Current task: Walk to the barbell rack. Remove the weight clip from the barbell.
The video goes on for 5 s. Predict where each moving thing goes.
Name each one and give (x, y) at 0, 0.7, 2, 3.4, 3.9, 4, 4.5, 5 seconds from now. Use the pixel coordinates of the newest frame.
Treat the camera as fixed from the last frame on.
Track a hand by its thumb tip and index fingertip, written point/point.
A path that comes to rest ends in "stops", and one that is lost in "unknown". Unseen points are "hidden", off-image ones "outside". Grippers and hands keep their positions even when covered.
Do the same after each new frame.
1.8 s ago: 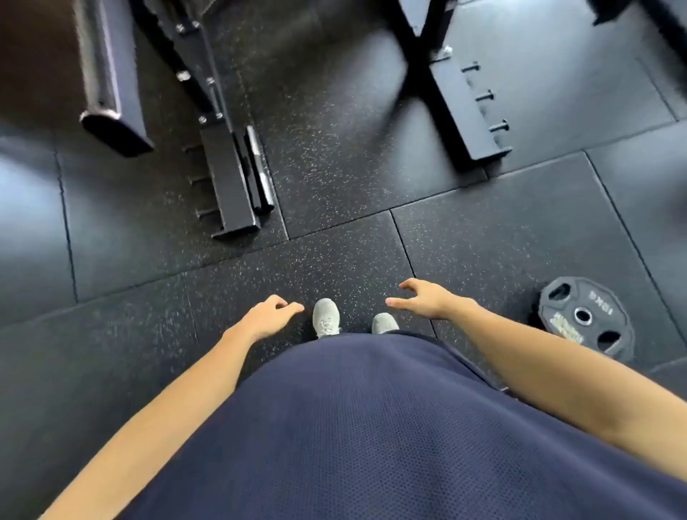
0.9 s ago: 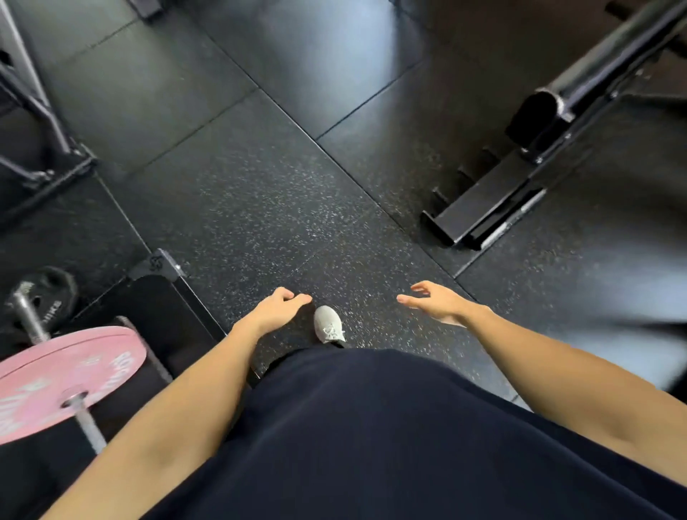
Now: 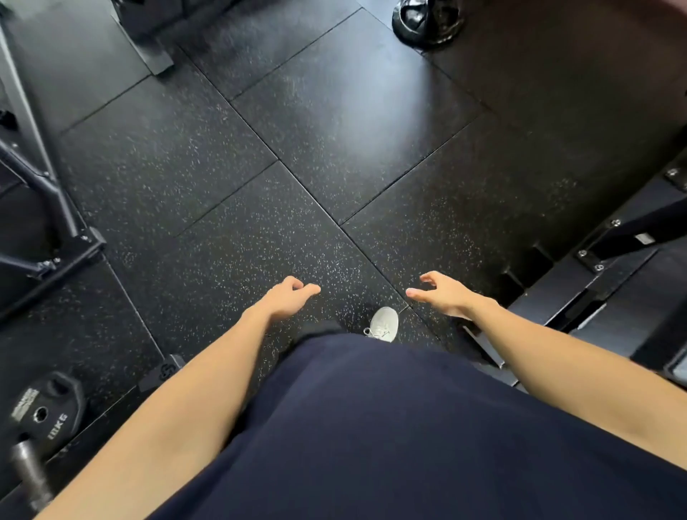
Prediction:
left hand: (319, 285)/(305, 292) (318, 66)/(305, 83) outside outside unknown
right hand: (405, 291)/(420, 279) (395, 94)/(413, 100) outside/(486, 34) outside unknown

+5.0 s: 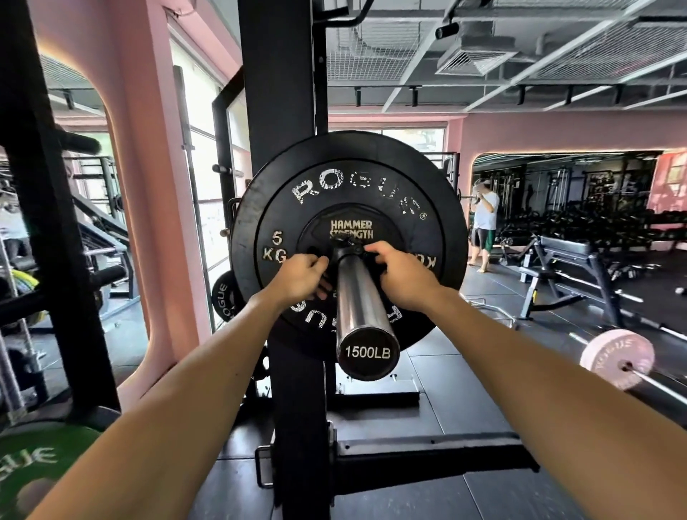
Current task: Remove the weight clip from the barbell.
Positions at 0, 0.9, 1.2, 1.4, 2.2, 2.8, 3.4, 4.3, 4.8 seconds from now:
black barbell collar clip: (347, 256) (350, 258) (352, 254) (350, 255) (353, 257) (361, 291) (449, 433) (645, 383) (535, 377)
left hand: (323, 258)/(321, 278) (328, 250)/(330, 269) (326, 247)/(329, 265) (329, 245)/(330, 266) (330, 254)/(347, 270) (329, 297)/(360, 325) (431, 481)/(447, 497) (674, 447)/(651, 408) (545, 407)/(522, 369)
right hand: (390, 275)/(365, 246) (387, 273)/(369, 251) (359, 222)/(374, 248) (333, 223)/(365, 244) (382, 236)/(380, 255) (412, 285)/(411, 304) (550, 419)/(589, 470) outside (570, 369)/(563, 376)

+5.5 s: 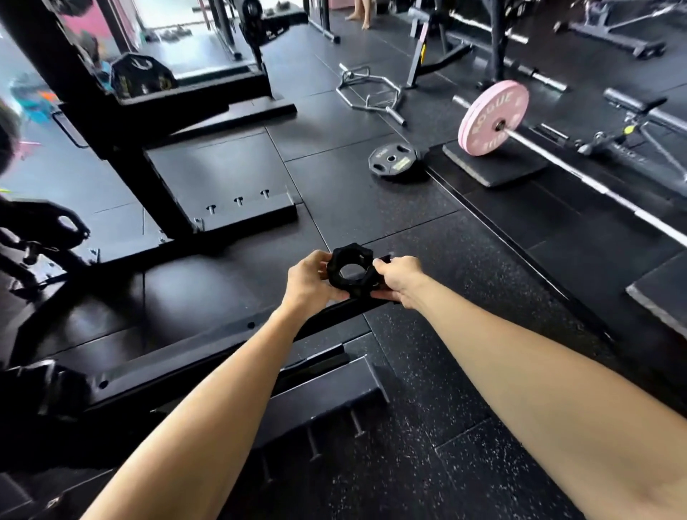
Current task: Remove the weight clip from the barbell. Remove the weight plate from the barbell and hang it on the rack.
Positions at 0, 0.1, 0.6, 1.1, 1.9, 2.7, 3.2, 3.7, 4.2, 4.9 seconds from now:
black barbell collar clip: (352, 269) (353, 273) (352, 274) (358, 287) hidden (352, 283) stops
left hand: (348, 302)/(335, 265) (347, 305)/(337, 269) (351, 301)/(328, 256) (362, 385)/(330, 321) unknown
right hand: (372, 263)/(380, 263) (372, 267)/(383, 266) (377, 263)/(392, 259) (374, 366)/(381, 303) unknown

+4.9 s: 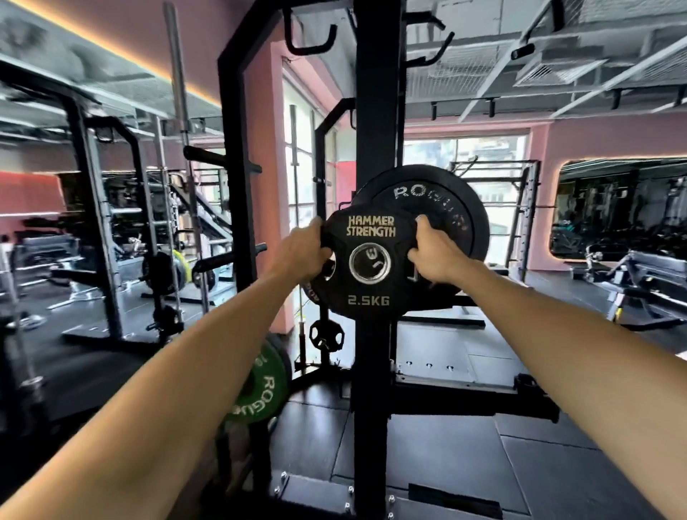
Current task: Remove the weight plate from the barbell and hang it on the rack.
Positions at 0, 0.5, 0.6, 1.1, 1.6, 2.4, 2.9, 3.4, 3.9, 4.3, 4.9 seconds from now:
small black 2.5 kg Hammer Strength plate: (370, 263) (200, 267) (150, 264) (81, 250) (128, 234) (171, 163) (190, 151) (217, 159) (233, 162) stops
left hand: (325, 249)/(318, 235) (140, 253)/(138, 231) (96, 250)/(95, 229) (31, 239)/(25, 227) (96, 224)/(94, 214) (149, 152)/(150, 146) (168, 143)/(169, 137) (199, 149)/(194, 143) (217, 153)/(213, 147) (211, 170)/(210, 162) (207, 209)/(214, 196)
right hand: (411, 250)/(415, 227) (236, 254)/(242, 236) (196, 252)/(204, 232) (121, 238)/(124, 225) (157, 227)/(164, 214) (193, 158)/(195, 148) (210, 147)/(213, 138) (237, 154)/(237, 144) (251, 158)/(253, 150) (246, 170)/(255, 161) (232, 210)/(253, 200)

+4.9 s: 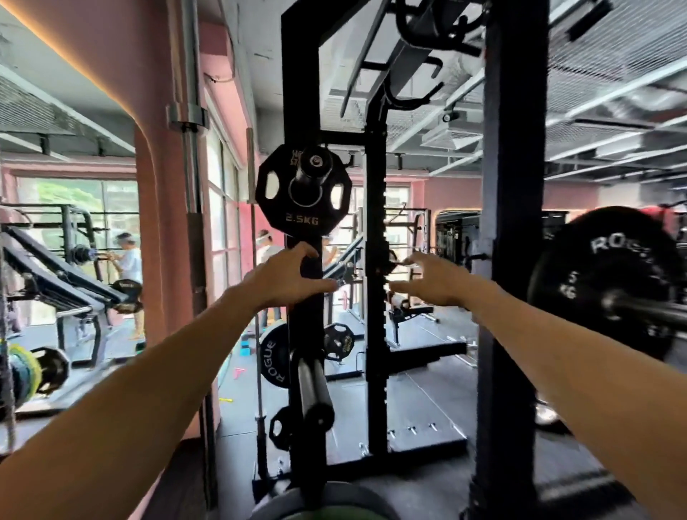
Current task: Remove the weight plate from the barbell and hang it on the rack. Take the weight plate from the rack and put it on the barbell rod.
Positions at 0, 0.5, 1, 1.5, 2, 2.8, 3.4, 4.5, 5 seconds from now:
large black 5 kg Rogue plate: (612, 295) (612, 295) (612, 295) (612, 295) (612, 295) (619, 301) outside outside outside
left hand: (344, 286)/(322, 256) (564, 290)/(513, 253) outside outside (665, 294)/(598, 246) (616, 281)/(541, 254) outside/(627, 261) outside outside
right hand: (393, 286)/(408, 262) (630, 303)/(633, 266) outside outside outside (664, 276)/(656, 246) outside outside outside

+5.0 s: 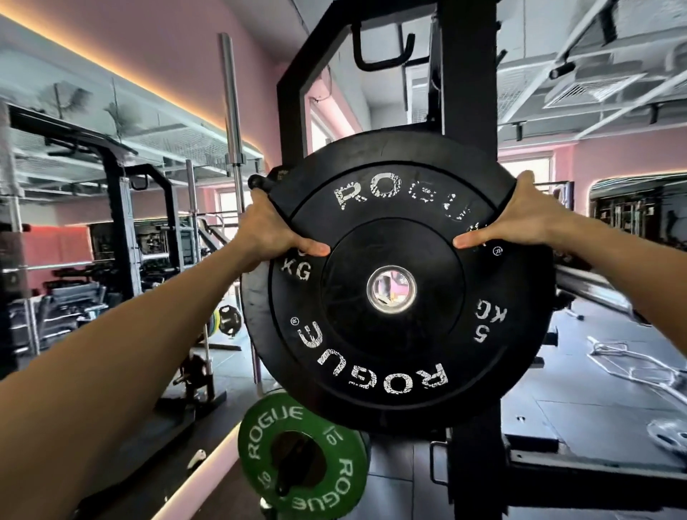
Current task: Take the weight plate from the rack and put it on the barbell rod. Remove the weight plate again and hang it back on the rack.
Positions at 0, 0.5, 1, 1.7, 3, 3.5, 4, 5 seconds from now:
large black 5 kg Rogue plate: (392, 287) (300, 289) (236, 302) (260, 318) (298, 302) stops
left hand: (328, 246)/(278, 204) (241, 255)/(210, 223) (178, 269)/(167, 239) (219, 293)/(201, 266) (269, 284)/(254, 266) (258, 285)/(249, 269) (233, 289)/(236, 274) (491, 293)/(466, 260)
right hand: (450, 244)/(499, 191) (335, 251)/(393, 205) (252, 268)/(321, 221) (271, 290)/(322, 257) (312, 282)/(346, 262) (320, 285)/(345, 259) (285, 283)/(315, 260) (594, 313)/(638, 251)

